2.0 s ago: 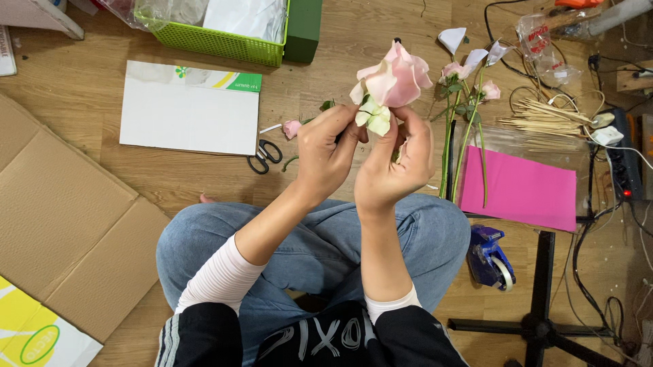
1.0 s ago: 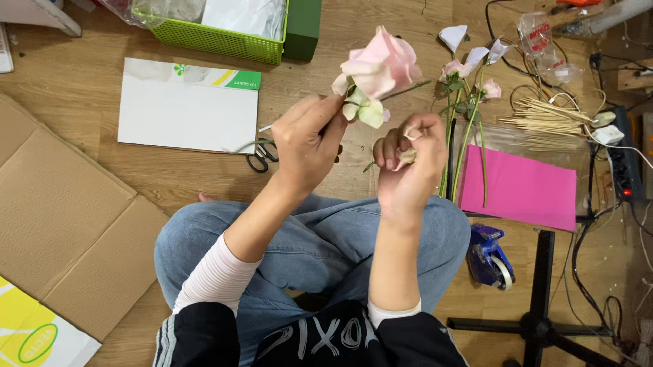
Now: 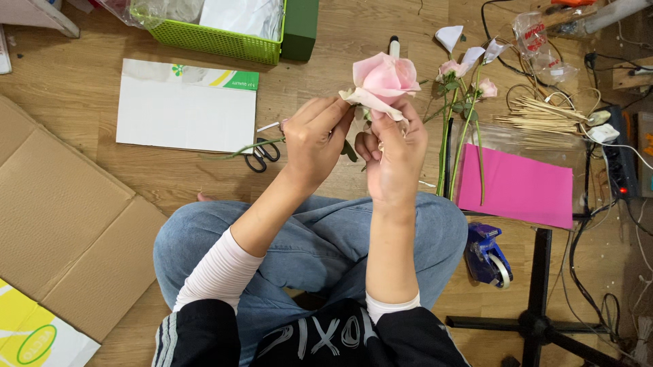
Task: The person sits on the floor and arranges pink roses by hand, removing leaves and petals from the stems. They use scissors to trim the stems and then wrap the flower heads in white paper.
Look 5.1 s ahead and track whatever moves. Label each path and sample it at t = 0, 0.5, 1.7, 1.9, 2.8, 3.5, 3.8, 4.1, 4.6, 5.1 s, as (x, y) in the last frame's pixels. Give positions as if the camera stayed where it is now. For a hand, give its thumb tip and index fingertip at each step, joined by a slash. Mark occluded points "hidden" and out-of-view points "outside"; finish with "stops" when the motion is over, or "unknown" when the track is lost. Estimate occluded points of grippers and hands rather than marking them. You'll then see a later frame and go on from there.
large pink rose: (384, 82) (386, 74) (398, 83) (391, 72) (400, 83) (393, 84) (393, 90) (383, 89) (364, 102) (337, 72)
bunch of loose pink rose petals: (392, 146) (390, 146) (396, 116) (397, 123) (400, 148) (405, 140) (400, 154) (400, 134) (391, 136) (388, 130)
left hand: (350, 104)/(355, 101) (354, 100)/(355, 98) (364, 110)/(365, 110) (360, 104)/(361, 103) (364, 114)/(368, 110) (354, 107)/(361, 101) (357, 109)/(365, 103) (360, 110)/(363, 103) (342, 99)/(347, 105) (324, 94)/(327, 88)
right hand: (376, 108)/(379, 107) (396, 134)/(400, 133) (392, 113)/(393, 109) (399, 119)/(389, 122) (390, 116)/(398, 114) (398, 128)/(398, 129) (397, 133)/(417, 123) (378, 122)/(389, 111) (359, 119)/(366, 132) (376, 119)/(374, 124)

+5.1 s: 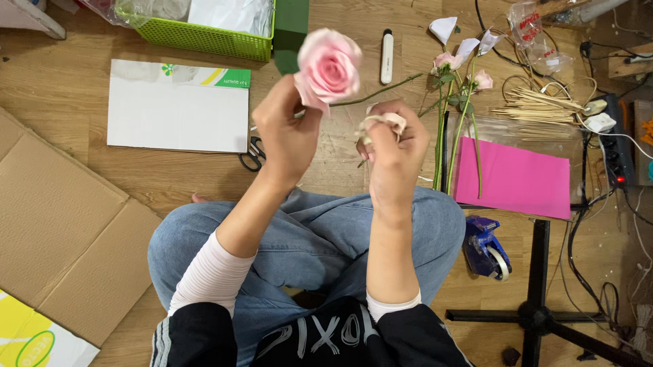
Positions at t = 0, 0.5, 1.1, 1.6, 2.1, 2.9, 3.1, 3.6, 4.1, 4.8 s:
large pink rose: (328, 68) (327, 60) (341, 64) (354, 61) (331, 47) (355, 57) (361, 61) (358, 58) (373, 74) (198, 15)
bunch of loose pink rose petals: (382, 126) (359, 141) (345, 137) (339, 134) (361, 138) (412, 128) (407, 124) (388, 165) (369, 147) hidden
left hand: (315, 90)/(318, 84) (300, 75)/(298, 71) (317, 82)/(312, 86) (317, 85)/(316, 92) (309, 78)/(298, 80) (319, 92)/(322, 88) (325, 93)/(327, 90) (328, 91)/(331, 89) (339, 101)/(343, 96) (222, 47)/(224, 40)
right hand: (369, 115)/(367, 121) (362, 108)/(371, 92) (314, 111)/(320, 102) (335, 101)/(337, 96) (349, 127)/(352, 128) (381, 101)/(389, 94) (369, 96)/(390, 81) (366, 125)/(368, 125) (351, 110)/(358, 113) (358, 111)/(355, 104)

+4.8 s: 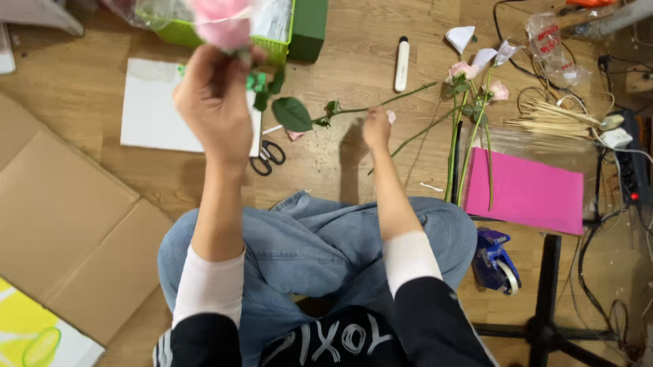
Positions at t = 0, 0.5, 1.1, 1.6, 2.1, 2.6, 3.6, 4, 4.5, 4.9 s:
large pink rose: (222, 20) (216, 32) (348, 147) (367, 168) (369, 160) (361, 147) (331, 115) (273, 77) (294, 91) (305, 92)
black-handled scissors: (264, 156) (264, 156) (264, 156) (264, 156) (264, 156) (264, 156) (262, 152) (261, 152) (285, 178) (350, 179)
left hand: (245, 53)/(247, 46) (257, 66)/(257, 64) (345, 104)/(359, 116) (358, 127)/(376, 131) (360, 125)/(376, 122) (358, 133)/(369, 120) (346, 99)/(353, 117) (238, 82)/(255, 52) (266, 86)/(273, 62) (298, 105)/(284, 66)
right hand: (370, 117)/(368, 109) (331, 134)/(334, 149) (360, 125)/(369, 110) (383, 173)/(386, 161) (427, 219)/(467, 207) (338, 202)/(333, 170) (431, 132)/(431, 82) (260, 159)/(271, 151) (290, 187)/(295, 189) (338, 179)/(343, 175)

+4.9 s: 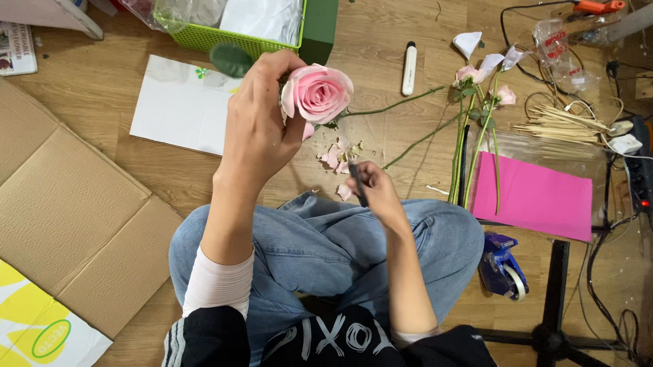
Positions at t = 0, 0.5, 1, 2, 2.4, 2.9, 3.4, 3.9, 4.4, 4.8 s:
large pink rose: (317, 94) (338, 144) (333, 151) (345, 165) (342, 163) (330, 155) (335, 159) (318, 151) (317, 188) (314, 191)
black-handled scissors: (357, 181) (407, 155) (362, 184) (370, 187) (368, 183) (368, 186) (367, 184) (367, 177) (361, 188) (360, 189)
left hand: (310, 106)/(297, 69) (354, 153)/(346, 122) (367, 177)/(329, 117) (381, 190)/(355, 133) (374, 189)/(353, 131) (337, 145)/(336, 118) (346, 143)/(352, 122) (331, 160)/(321, 109) (329, 202)/(355, 165) (326, 205)/(353, 181)
right hand: (345, 181)/(351, 177) (376, 210)/(361, 186) (360, 246)/(333, 212) (361, 250)/(355, 224) (353, 240)/(367, 229) (367, 247)/(352, 220) (362, 245)/(359, 230) (360, 239)/(361, 206) (365, 252)/(372, 212) (366, 248)/(384, 216)

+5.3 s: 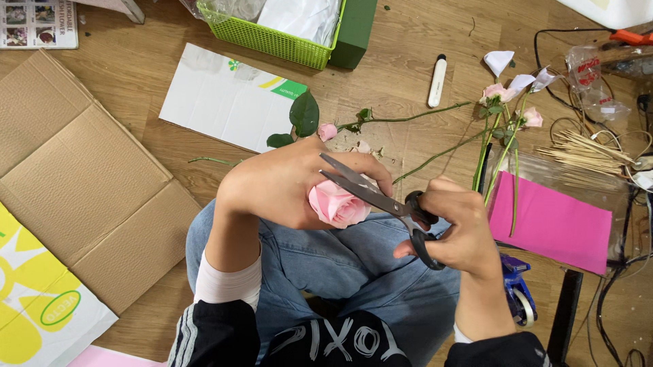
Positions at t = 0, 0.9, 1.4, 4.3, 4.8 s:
large pink rose: (340, 202) (282, 53) (262, 170) hidden hidden
black-handled scissors: (398, 209) (284, 173) hidden (283, 166) (283, 166)
left hand: (350, 212)/(383, 206) (265, 86)/(265, 47) (259, 162)/(228, 126) (319, 135)/(335, 77) (321, 132)/(336, 74)
right hand: (395, 254)/(434, 228) (295, 184)/(309, 174) (282, 149)/(314, 107) unknown

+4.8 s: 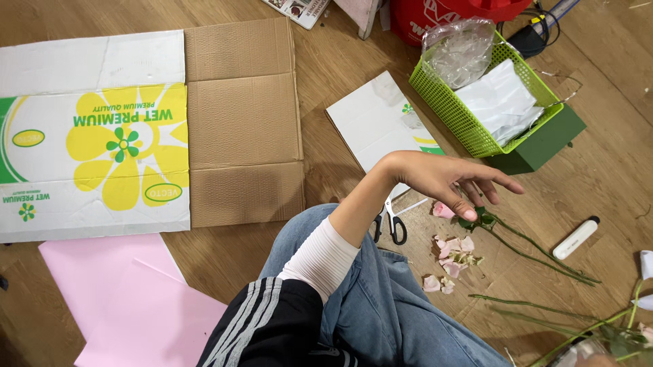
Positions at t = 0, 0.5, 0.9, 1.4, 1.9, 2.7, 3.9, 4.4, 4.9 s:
pink gerbera in white paper: hidden hidden outside (605, 125) (532, 178) (638, 226) (643, 196) (642, 228) (628, 244)
left hand: (479, 224)/(524, 187) (494, 186)/(513, 169) (506, 193)/(524, 182) (540, 182)/(553, 169) (527, 195)/(538, 186) (562, 243)/(557, 239) (569, 222)/(555, 218) (580, 270)/(563, 236) (568, 274)/(616, 268)

